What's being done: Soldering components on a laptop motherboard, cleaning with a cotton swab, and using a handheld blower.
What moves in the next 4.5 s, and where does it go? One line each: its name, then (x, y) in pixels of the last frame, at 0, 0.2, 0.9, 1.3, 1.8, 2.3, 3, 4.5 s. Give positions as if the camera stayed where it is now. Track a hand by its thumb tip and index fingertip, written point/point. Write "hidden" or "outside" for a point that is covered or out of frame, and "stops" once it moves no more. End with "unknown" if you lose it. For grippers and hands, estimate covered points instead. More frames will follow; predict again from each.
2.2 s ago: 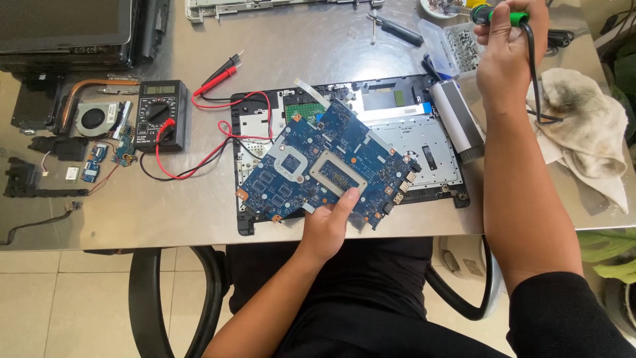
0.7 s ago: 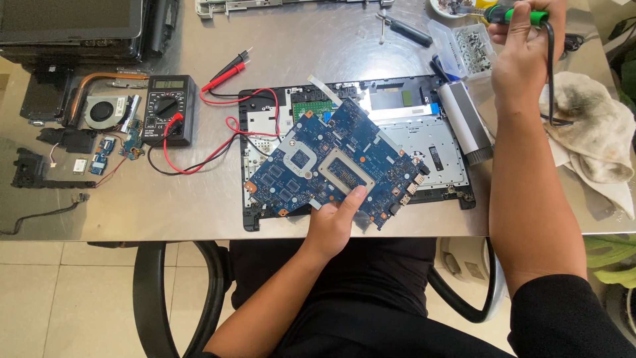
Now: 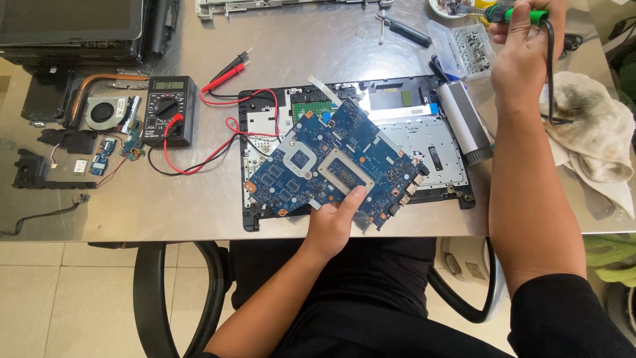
green-handled soldering iron: (494, 13) (490, 14) (491, 13) (493, 12) (490, 12) (536, 4) (526, 67) (465, 151)
right hand: (525, 3)/(522, 7) (520, 3)/(517, 7) (522, 1)/(521, 4) (525, 0)/(524, 4) (522, 0)/(522, 2) (599, 10)/(585, 14) (586, 80)/(568, 70) (537, 164)/(502, 158)

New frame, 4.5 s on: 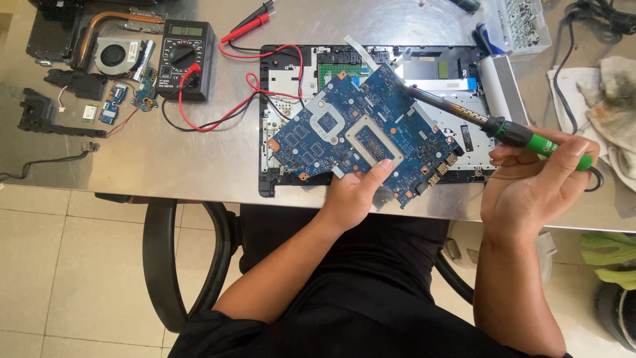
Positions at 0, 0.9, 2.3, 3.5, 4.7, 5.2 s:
green-handled soldering iron: (500, 128) (497, 142) (498, 142) (501, 146) (501, 155) (502, 148)
left hand: (388, 163)/(360, 200) (389, 165)/(360, 204) (390, 167)/(362, 204) (389, 167)/(357, 204) (385, 167)/(396, 178) (385, 167)/(397, 179)
right hand: (583, 147)/(540, 139) (577, 172)/(552, 163) (572, 173)/(545, 161) (577, 179)/(551, 165) (576, 190)/(548, 175) (576, 182)/(546, 169)

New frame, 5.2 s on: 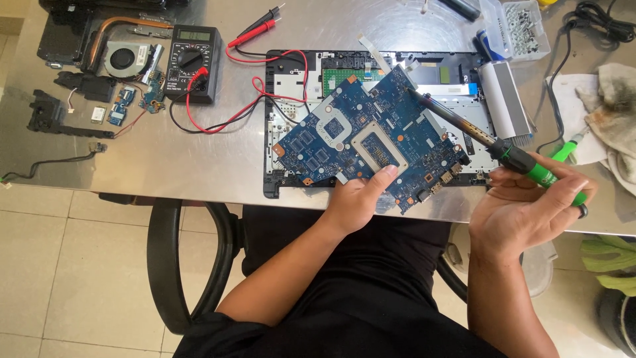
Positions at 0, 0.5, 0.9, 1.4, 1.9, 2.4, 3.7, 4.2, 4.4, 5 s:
left hand: (389, 169)/(399, 181) (393, 169)/(375, 210) (391, 169)/(389, 208) (393, 168)/(363, 204) (392, 169)/(363, 207) (393, 168)/(362, 207) (393, 169)/(367, 208) (393, 169)/(363, 209) stops

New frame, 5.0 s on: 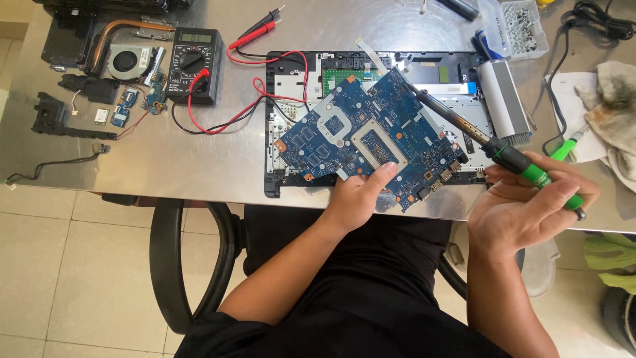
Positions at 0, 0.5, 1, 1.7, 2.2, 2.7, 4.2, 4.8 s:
blue laptop motherboard: (366, 136) (365, 136) (365, 137) (368, 137) (368, 137) (368, 137) (351, 144) (338, 148)
green-handled soldering iron: (498, 149) (493, 146) (499, 148) (504, 147) (502, 147) (496, 148) (484, 136) (466, 124)
left hand: (392, 165)/(361, 204) (392, 165)/(361, 204) (391, 167)/(360, 205) (393, 167)/(360, 205) (393, 168)/(362, 206) (394, 167)/(360, 205) (377, 172)/(360, 210) (367, 170)/(357, 211)
right hand: (569, 187)/(552, 172) (569, 180)/(547, 168) (570, 182)/(550, 170) (572, 171)/(546, 170) (571, 174)/(546, 168) (565, 173)/(539, 166) (560, 160)/(526, 146) (543, 141)/(516, 129)

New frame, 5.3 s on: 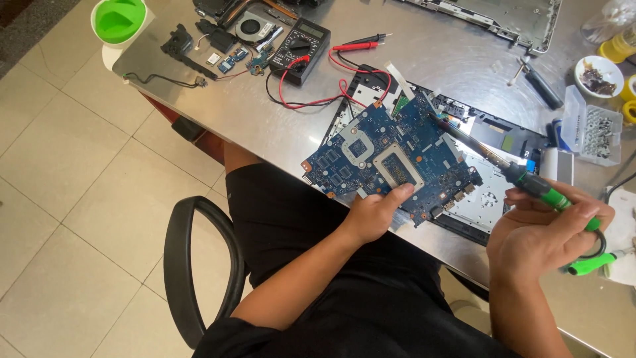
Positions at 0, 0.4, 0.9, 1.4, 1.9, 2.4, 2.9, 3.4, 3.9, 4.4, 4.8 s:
blue laptop motherboard: (392, 159) (393, 160) (395, 157) (400, 154) (404, 158) (408, 159) (407, 161) (412, 163) (415, 161) (400, 149) (397, 148)
green-handled soldering iron: (518, 174) outside outside outside outside outside outside outside outside (605, 141) (534, 144)
left hand: (408, 187)/(389, 223) (409, 192)/(380, 217) (408, 192)/(377, 210) (413, 188)/(382, 209) (414, 191)/(380, 209) (417, 191)/(385, 214) (420, 193)/(382, 212) (422, 195)/(383, 213) (426, 194)/(385, 211) (418, 186)/(418, 196) (418, 184)/(422, 190)
right hand: (588, 208)/(566, 192) outside outside outside outside outside outside outside outside unknown

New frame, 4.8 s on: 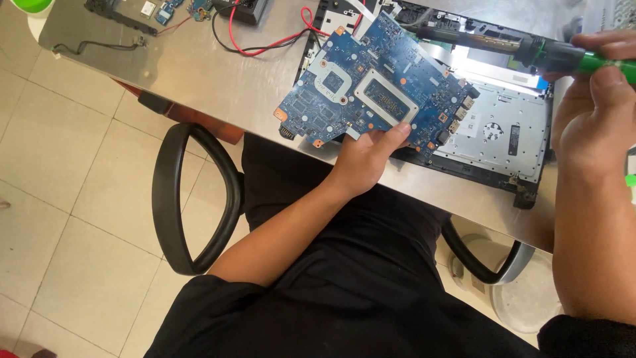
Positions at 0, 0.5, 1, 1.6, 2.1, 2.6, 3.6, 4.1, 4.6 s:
green-handled soldering iron: (546, 55) (528, 61) (520, 61) (502, 61) (500, 63) (501, 63) (507, 60) (503, 58) (505, 55)
left hand: (403, 128)/(411, 134) (404, 131)/(402, 160) (403, 132)/(393, 159) (396, 127)/(408, 133) (397, 125)/(404, 136) (395, 126)/(405, 128) stops
right hand: (603, 72)/(600, 53) (586, 82)/(588, 63) (578, 81)/(581, 65) (561, 71)/(568, 60) (555, 71)/(570, 65) (556, 75)/(572, 65) (568, 71)/(581, 64) (562, 68)/(574, 62) (567, 58)/(574, 59)

